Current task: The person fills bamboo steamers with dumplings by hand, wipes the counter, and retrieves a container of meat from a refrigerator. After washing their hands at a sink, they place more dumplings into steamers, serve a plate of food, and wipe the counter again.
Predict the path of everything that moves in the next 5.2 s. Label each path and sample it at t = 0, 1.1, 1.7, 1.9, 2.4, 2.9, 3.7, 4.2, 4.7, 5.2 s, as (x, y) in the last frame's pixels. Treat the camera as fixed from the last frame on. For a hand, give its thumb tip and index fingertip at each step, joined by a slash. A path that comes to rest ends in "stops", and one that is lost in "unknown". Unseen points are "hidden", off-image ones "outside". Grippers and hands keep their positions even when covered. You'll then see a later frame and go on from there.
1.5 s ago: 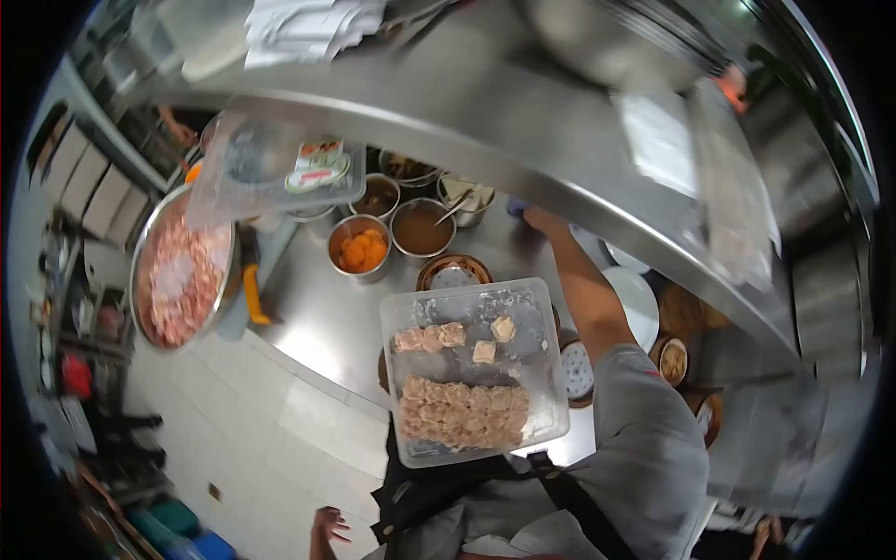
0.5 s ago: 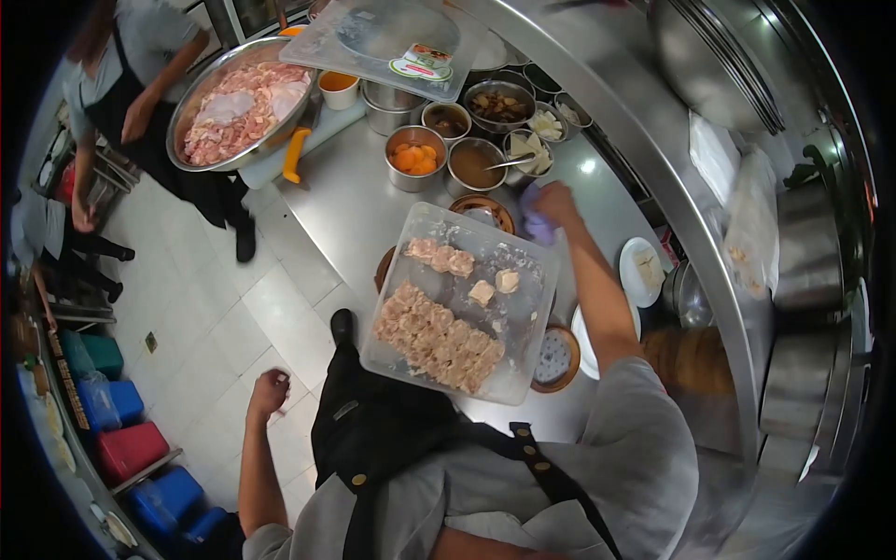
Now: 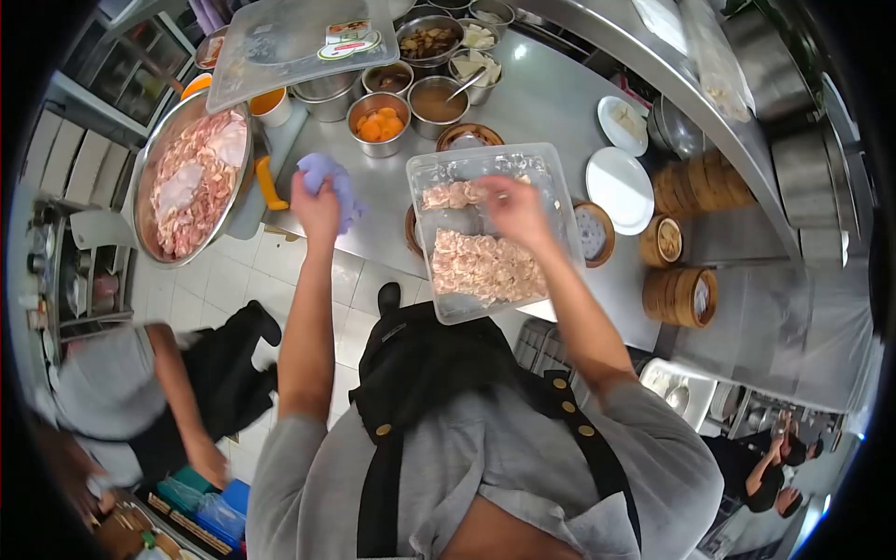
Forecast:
raw dumpling: hidden (516, 186) (599, 232) stops
raw dumpling: hidden (510, 205) (599, 212) stops
left hand: (335, 174)/(322, 161) (501, 215)/(512, 192) (605, 222)/(612, 206) (597, 223)/(606, 211) (463, 204)/(462, 174) (463, 207)/(469, 185) (458, 208)/(472, 177) (461, 202)/(470, 182) (452, 198)/(477, 187) (475, 211)/(486, 180)
right hand: (477, 202)/(470, 185) (533, 199)/(525, 174) (611, 241)/(613, 224) (609, 239)/(612, 223) (490, 203)/(484, 175) (484, 206)/(484, 183) (601, 241)/(615, 234) (470, 206)/(476, 188) (550, 212)/(553, 189) (614, 239)/(613, 220)

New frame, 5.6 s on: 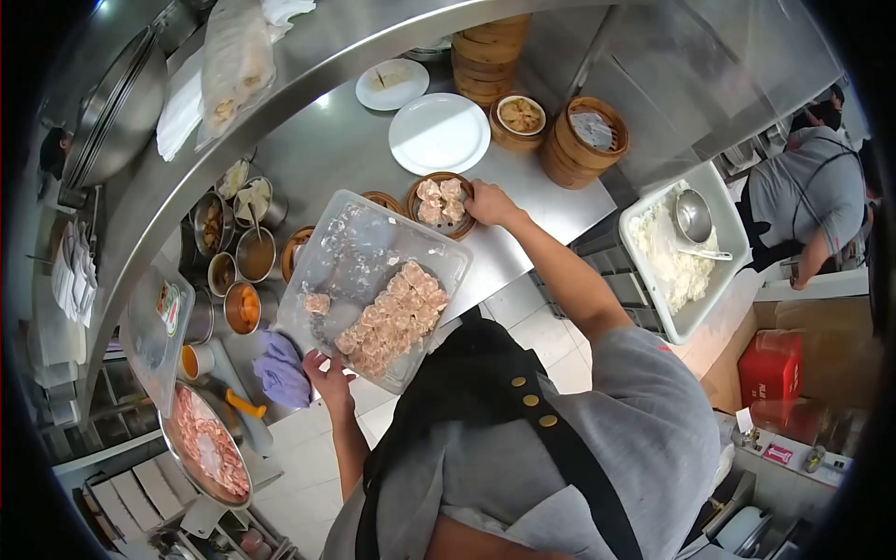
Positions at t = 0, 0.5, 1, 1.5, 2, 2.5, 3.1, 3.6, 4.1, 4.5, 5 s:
bamboo steamer basket: (442, 204) (463, 203) stops
left hand: (337, 351)/(314, 346) (361, 335)/(339, 307) (398, 345)/(365, 286) (397, 345)/(363, 285) (394, 346)/(354, 288) (384, 351)/(341, 285) (352, 277)/(323, 254) (343, 266)/(326, 254) (481, 202)/(474, 177) (588, 118)/(590, 96) (347, 274)/(331, 259)
right hand: (467, 194)/(473, 186) (395, 276)/(390, 261) (405, 297)/(405, 280) (403, 296)/(380, 257) (396, 299)/(372, 262) (384, 299)/(359, 263) (360, 239)/(364, 218) (356, 251)/(354, 231) (514, 196)/(525, 176) (616, 115)/(610, 96) (422, 216)/(404, 208)

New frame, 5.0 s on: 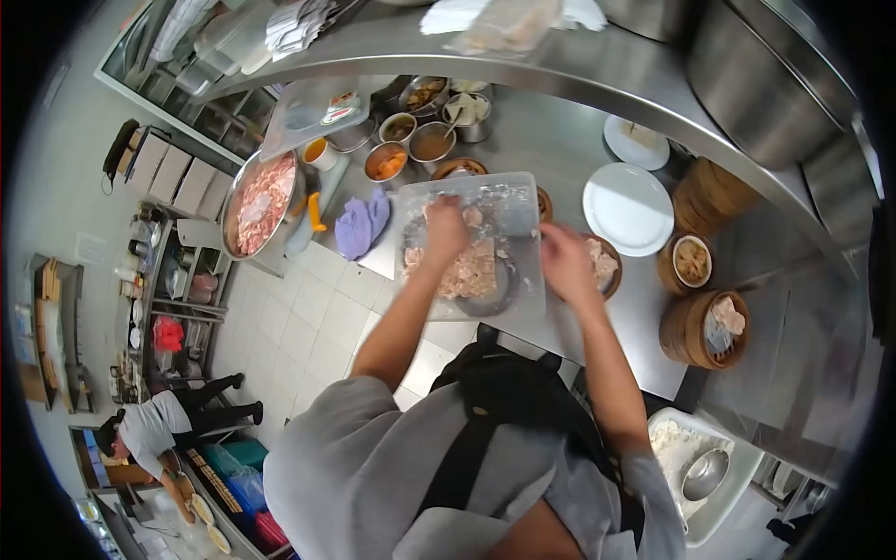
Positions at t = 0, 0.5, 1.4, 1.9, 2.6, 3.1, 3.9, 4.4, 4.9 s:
clear plastic dumpling container: (468, 246) (468, 246) (468, 246) (468, 246) (468, 246) (468, 246) (593, 322) stops
bamboo steamer basket: (599, 267) (599, 267) (588, 269) (720, 328) (736, 329) stops
block of raw dumplings: (462, 269) (462, 269) (462, 269) (462, 269) (462, 269) (451, 267) (589, 337) stops
left hand: (468, 220)/(470, 199) (579, 254)/(592, 228) (721, 327)/(730, 309) (710, 248)/(705, 243) (739, 290)/(730, 282) (403, 254)/(397, 264) (533, 320)/(532, 302) (582, 318)/(576, 307) (583, 321)/(568, 295)
right hand: (550, 242)/(545, 223) (636, 268)/(644, 250) (608, 283)/(624, 275) (742, 358)/(744, 353) (748, 361)/(744, 361) (536, 263)/(540, 256) (641, 362)/(645, 365) (608, 343)/(619, 336) (596, 335)/(624, 332)

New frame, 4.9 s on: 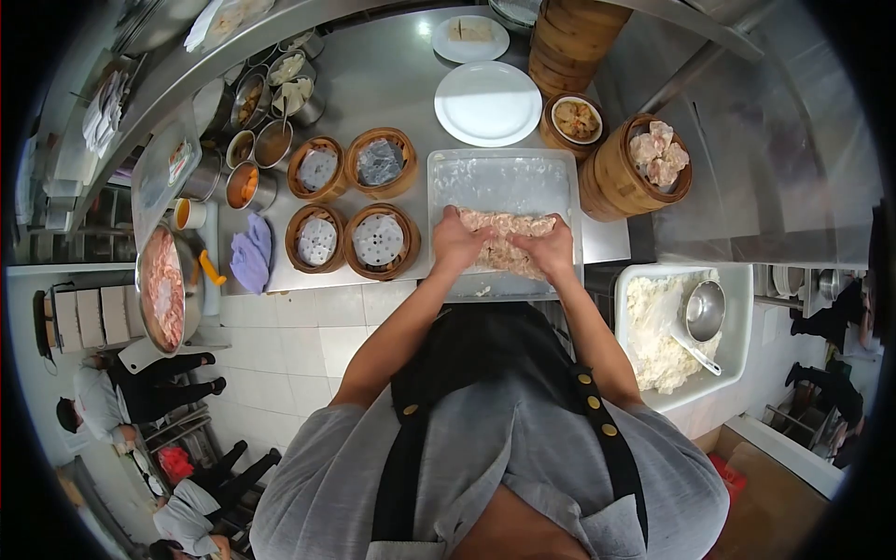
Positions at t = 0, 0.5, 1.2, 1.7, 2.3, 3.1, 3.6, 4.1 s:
block of raw dumplings: (505, 242) (507, 238) (544, 232) stops
raw dumpling: hidden hidden hidden hidden hidden (396, 155) (377, 144) (377, 144)
left hand: (491, 228)/(463, 212) (500, 217)/(500, 200) (451, 194)/(460, 209) (473, 175)/(480, 187) (441, 200)/(451, 204) (361, 176)/(350, 164) (425, 198)/(413, 174) (421, 218)/(416, 205)
right hand: (513, 235)/(541, 218) (526, 202)/(541, 183) (506, 180)/(492, 190) (486, 178)/(480, 193) (452, 248)/(448, 206) (392, 163)/(390, 144) (451, 204)/(461, 187) (435, 218)/(447, 202)

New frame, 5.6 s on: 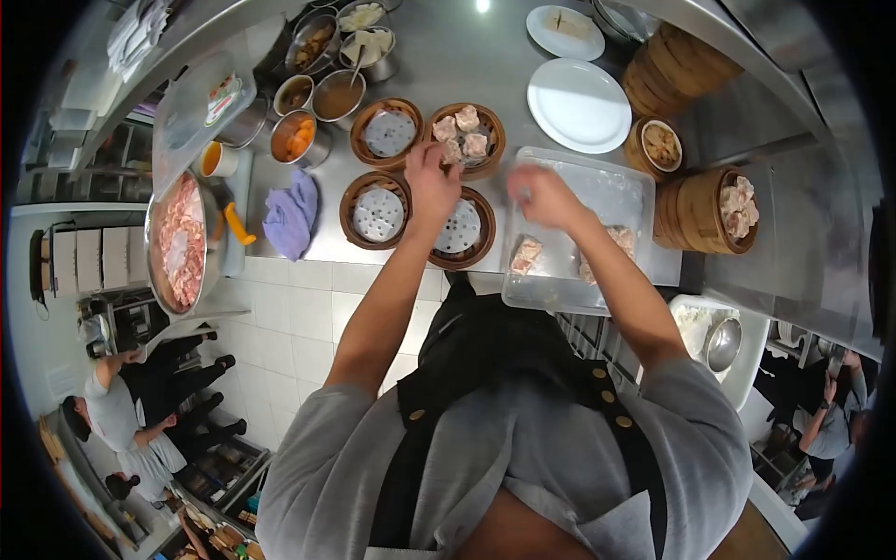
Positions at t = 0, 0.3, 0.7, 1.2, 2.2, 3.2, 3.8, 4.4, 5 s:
block of raw dumplings: (610, 251) (610, 251) (610, 251) (610, 251) (590, 245) (601, 249) stops
left hand: (461, 170)/(451, 153) (526, 264)/(535, 240) (538, 247)/(540, 234) (439, 221)/(435, 212) (598, 214)/(569, 218) (584, 222)/(587, 224) (548, 241)/(553, 238) (559, 222)/(553, 213) (460, 250)/(481, 270)
right hand: (526, 202)/(515, 193) (557, 260)/(554, 253) (556, 255)/(551, 236) (467, 224)/(457, 203) (608, 235)/(618, 215) (613, 249)/(613, 234) (589, 251)/(580, 246) (603, 251)/(601, 234) (507, 273)/(492, 264)

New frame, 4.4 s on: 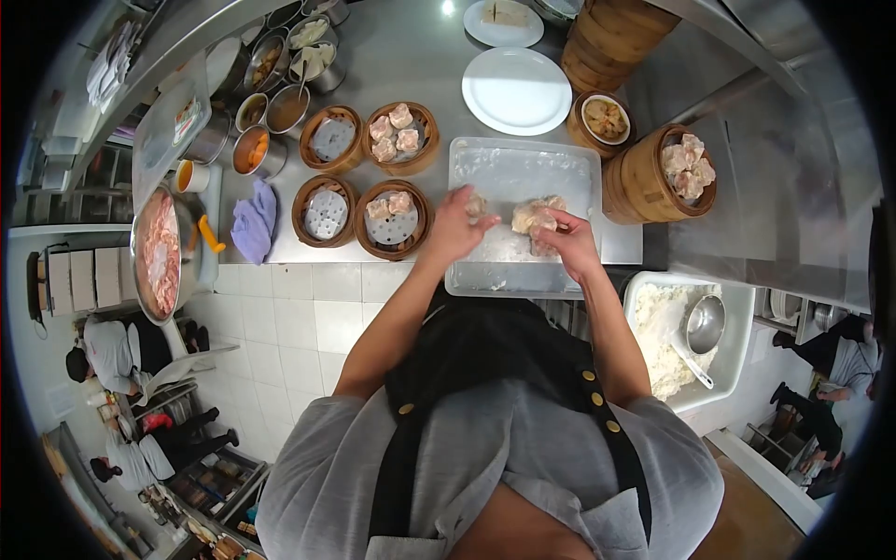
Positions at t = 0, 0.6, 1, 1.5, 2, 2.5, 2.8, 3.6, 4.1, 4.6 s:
bamboo steamer basket: (399, 139) (399, 139) (399, 139) (398, 138) (427, 105) (493, 137) (612, 170) (702, 164) stops
raw dumpling: (379, 129) (379, 129) (379, 129) (380, 129) (411, 84) (478, 108) (609, 128) hidden hidden hidden
raw dumpling: (400, 116) (400, 116) (400, 116) (401, 117) (440, 81) (515, 114) (646, 151) hidden hidden hidden
left hand: (486, 201)/(482, 194) (387, 237)/(408, 253) (385, 239)/(363, 216) (381, 237)/(369, 241) (397, 238)/(405, 212) (393, 240)/(391, 213) (414, 234)/(418, 208) (388, 226)/(372, 197) (375, 254)/(351, 236) (377, 237)/(369, 230)
right hand: (537, 226)/(536, 210) (430, 253)/(418, 247) (405, 231)/(395, 207) (433, 146)/(421, 136) (455, 134)/(453, 121) (525, 187)/(528, 166) (634, 241)/(648, 219) (691, 219)/(698, 197) (392, 231)/(389, 205) (414, 226)/(411, 197)

